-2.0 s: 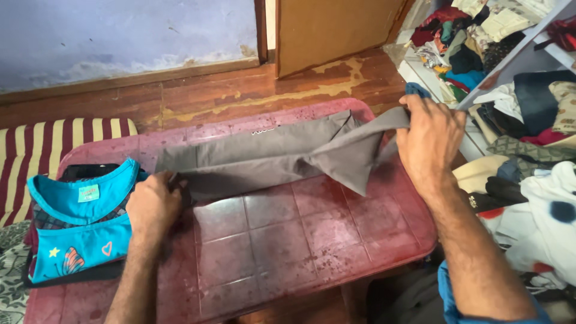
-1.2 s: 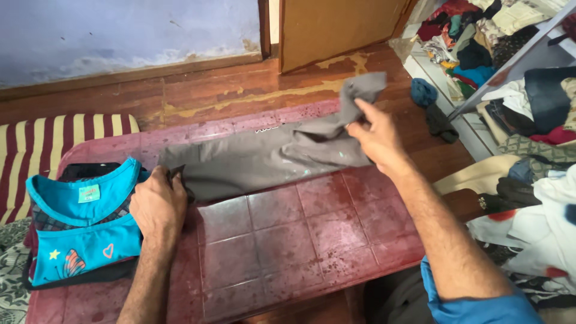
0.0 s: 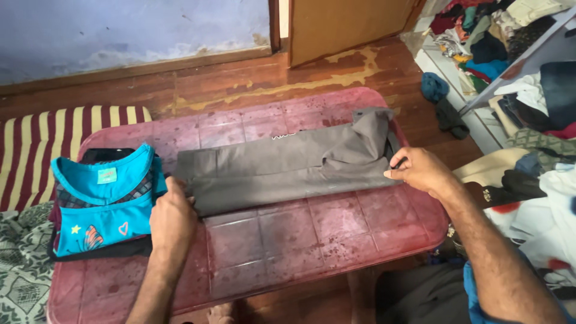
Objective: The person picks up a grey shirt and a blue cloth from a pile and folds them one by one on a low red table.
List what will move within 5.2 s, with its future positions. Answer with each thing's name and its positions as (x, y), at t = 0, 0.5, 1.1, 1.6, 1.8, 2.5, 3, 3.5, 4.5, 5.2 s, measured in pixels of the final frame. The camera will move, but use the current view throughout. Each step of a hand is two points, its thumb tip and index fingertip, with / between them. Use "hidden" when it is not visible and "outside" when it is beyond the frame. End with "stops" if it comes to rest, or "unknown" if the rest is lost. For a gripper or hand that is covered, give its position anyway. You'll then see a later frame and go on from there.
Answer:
grey collared shirt: (286, 167) (291, 170) (288, 166) (288, 158) (291, 164) (305, 166) (319, 160) (308, 161) (291, 168) (293, 170)
left hand: (186, 194)/(179, 185) (291, 211)/(272, 178) (290, 204)/(279, 169) (314, 194)/(299, 160) (347, 177)/(347, 147) (342, 147)/(334, 134) (283, 156)/(295, 141) (251, 151)/(240, 132) (220, 178)/(202, 155) (219, 180)/(201, 156)
right hand: (385, 174)/(393, 166) (301, 209)/(292, 187) (314, 191)/(310, 169) (388, 129)/(397, 100) (389, 124)/(390, 101) (416, 105)/(416, 85) (347, 179)/(344, 143) (364, 178)/(365, 172) (368, 169)/(370, 173) (360, 170)/(374, 174)

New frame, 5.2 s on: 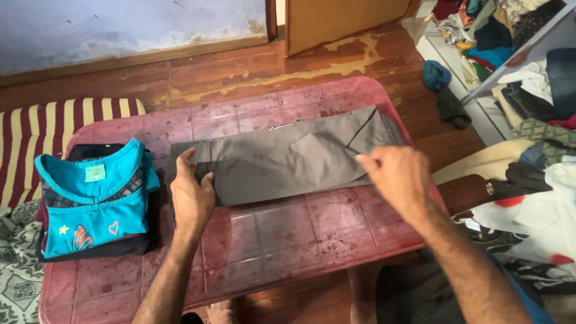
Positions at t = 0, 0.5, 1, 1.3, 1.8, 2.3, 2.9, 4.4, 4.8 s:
grey collared shirt: (286, 162) (288, 157) (297, 151) (287, 156) (288, 155) (291, 154) (302, 152) (288, 171) (292, 170)
left hand: (210, 175)/(190, 150) (206, 176)/(189, 152) (303, 189)/(291, 157) (252, 185)/(227, 158) (240, 180)/(234, 152) (300, 152)/(293, 127) (306, 151)/(291, 124) (351, 152)/(341, 127) (265, 168)/(245, 141)
right hand: (356, 161)/(370, 165) (312, 170)/(321, 134) (305, 174)/(301, 144) (307, 171)/(309, 139) (312, 162)/(318, 132) (305, 157)/(300, 133) (350, 138)/(361, 112) (348, 142)/(345, 122) (342, 151)/(345, 125)

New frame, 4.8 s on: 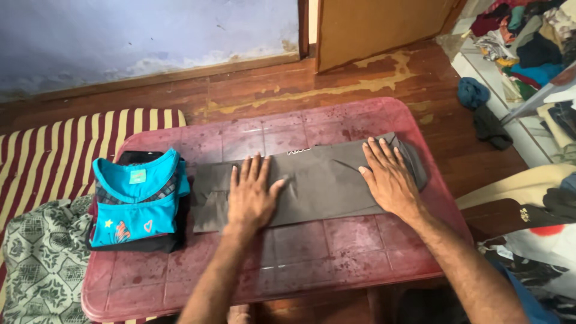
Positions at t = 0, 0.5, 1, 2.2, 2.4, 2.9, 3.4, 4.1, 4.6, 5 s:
grey collared shirt: (311, 184) (296, 183) (297, 186) (329, 179) (334, 180) stops
left hand: (285, 181)/(268, 154) (278, 187)/(260, 160) (239, 185)/(216, 166) (276, 198)/(263, 154) (293, 204)/(275, 165) (271, 195)/(252, 171) (282, 186)/(266, 165) (279, 182)/(271, 163) (287, 180)/(287, 155) (288, 180)/(288, 157)
right hand: (361, 169)/(366, 144) (299, 197)/(295, 168) (301, 201)/(298, 170) (300, 176)/(287, 171) (297, 178)/(287, 178) (283, 196)/(296, 170) (293, 194)/(298, 160) (289, 202)/(288, 174) (295, 202)/(290, 177) (295, 202)/(292, 178)

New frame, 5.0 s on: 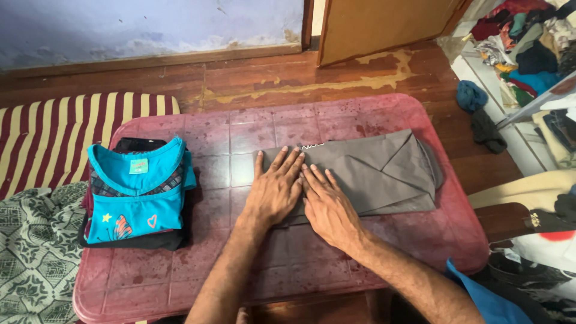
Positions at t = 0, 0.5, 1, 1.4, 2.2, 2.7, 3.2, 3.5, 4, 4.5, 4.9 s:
grey collared shirt: (348, 177) (348, 178) (347, 178) (351, 175) (351, 174) (361, 170) (390, 170) (399, 175) (386, 172) (380, 174) (406, 143)
left hand: (299, 179)/(298, 154) (296, 182)/(278, 155) (273, 196)/(242, 166) (288, 187)/(275, 148) (340, 193)/(327, 161) (363, 207)/(340, 155) (369, 217)/(367, 180) (387, 181)/(384, 152) (381, 163)/(356, 134) (360, 164)/(337, 142) (397, 148)/(411, 122)
right hand: (305, 203)/(303, 176) (305, 206)/(303, 177) (305, 207)/(305, 175) (317, 179)/(308, 165) (337, 184)/(344, 159) (376, 173)/(390, 144) (419, 183)/(443, 146) (415, 173)/(426, 138) (392, 171)/(415, 145) (398, 168)/(416, 144) (423, 147)/(436, 148)

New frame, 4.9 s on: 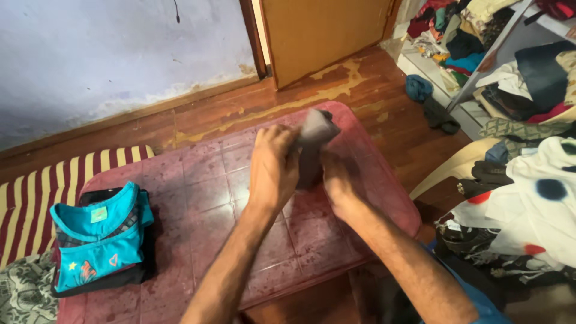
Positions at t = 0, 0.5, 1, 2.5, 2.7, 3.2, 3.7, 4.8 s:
grey collared shirt: (311, 148) (257, 208) (255, 210) (265, 229) (266, 231) (269, 230) (271, 237) (266, 237)
left hand: (296, 155)/(300, 133) (275, 254)/(282, 236) (257, 223)/(237, 196) (264, 227)/(259, 208) (261, 222)/(244, 195) (264, 226)/(262, 206) (265, 233)/(264, 212) (248, 196)/(247, 194)
right hand: (339, 148)/(339, 147) (278, 190)/(281, 172) (269, 217)/(266, 191) (268, 209)/(259, 193) (265, 209)/(257, 199) (268, 207)/(261, 201) (270, 212)/(261, 201) (263, 193)/(263, 189)

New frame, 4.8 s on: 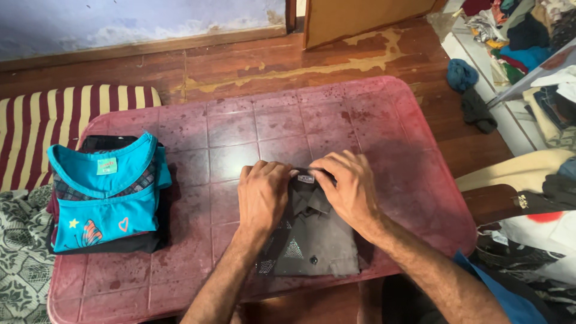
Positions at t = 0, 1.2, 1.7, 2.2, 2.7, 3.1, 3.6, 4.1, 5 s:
grey collared shirt: (309, 223) (309, 224) (309, 222) (308, 223) (308, 223) (308, 224) (304, 219) (303, 217) (301, 211)
left hand: (292, 172)/(289, 169) (294, 181)/(292, 177) (289, 177)/(295, 169) (310, 185)/(309, 171) (305, 184)/(314, 159) (301, 181)/(312, 171) (329, 226)/(329, 217) (296, 213)/(290, 212) (282, 215)/(272, 192)
right hand: (313, 172)/(313, 166) (329, 172)/(326, 160) (327, 179)/(332, 162) (321, 199)/(320, 164) (332, 180)/(332, 170) (336, 181)/(333, 173) (340, 194)/(344, 170) (333, 192)/(344, 184) (323, 225)/(333, 189)

